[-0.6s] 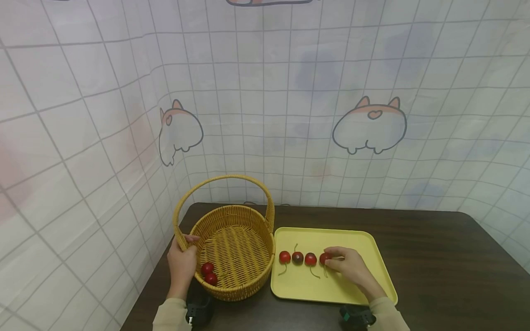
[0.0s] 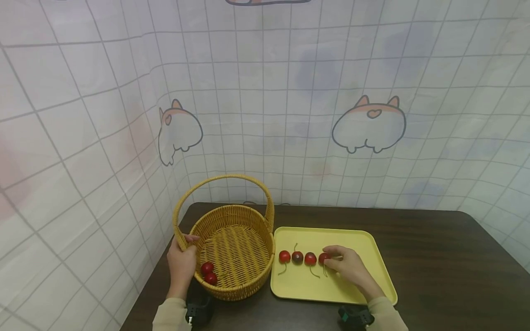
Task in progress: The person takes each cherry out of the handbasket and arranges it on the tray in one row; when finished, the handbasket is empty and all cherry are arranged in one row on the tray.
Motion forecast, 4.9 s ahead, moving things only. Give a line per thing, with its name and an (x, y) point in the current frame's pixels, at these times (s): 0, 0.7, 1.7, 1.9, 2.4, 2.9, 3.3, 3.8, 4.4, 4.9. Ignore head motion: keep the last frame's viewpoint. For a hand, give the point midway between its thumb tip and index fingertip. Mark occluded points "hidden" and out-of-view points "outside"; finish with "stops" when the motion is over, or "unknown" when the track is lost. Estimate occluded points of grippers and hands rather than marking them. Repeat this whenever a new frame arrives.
right hand: (321, 252) (323, 251) (323, 249) (326, 243) (304, 236) (248, 250) (220, 257) (213, 269) (214, 278) (218, 279)

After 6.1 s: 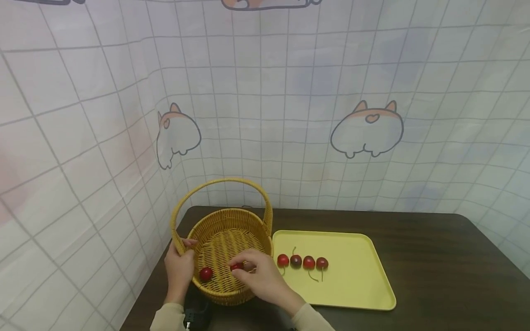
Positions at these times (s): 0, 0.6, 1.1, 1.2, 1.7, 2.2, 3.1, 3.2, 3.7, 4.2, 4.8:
red cherry: (237, 268) (259, 266) (285, 268) (291, 268) (318, 265) (333, 261) (335, 265) stops
right hand: (231, 264) (255, 262) (281, 264) (287, 264) (313, 261) (328, 257) (332, 260) stops

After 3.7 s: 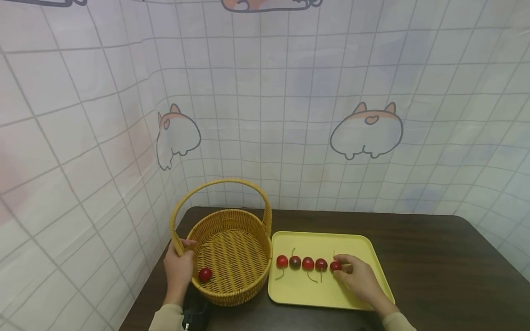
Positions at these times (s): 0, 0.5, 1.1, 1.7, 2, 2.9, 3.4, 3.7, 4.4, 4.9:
right hand: (331, 261) (334, 261) (330, 260) (331, 260) (330, 254) (244, 257) (219, 266) (214, 266) (204, 276) (205, 277)

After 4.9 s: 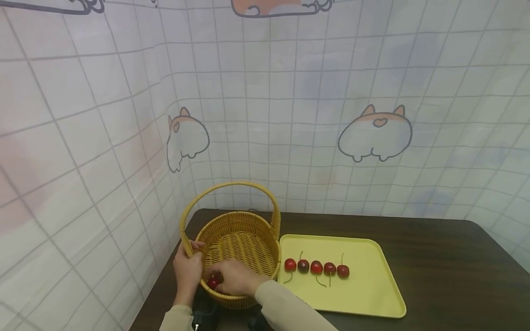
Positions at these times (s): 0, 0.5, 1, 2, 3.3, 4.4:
red cherry: (214, 281) (218, 270) (248, 254) (302, 268) (359, 270) (357, 270)
right hand: (214, 279) (215, 264) (244, 248) (297, 261) (355, 261) (353, 263)

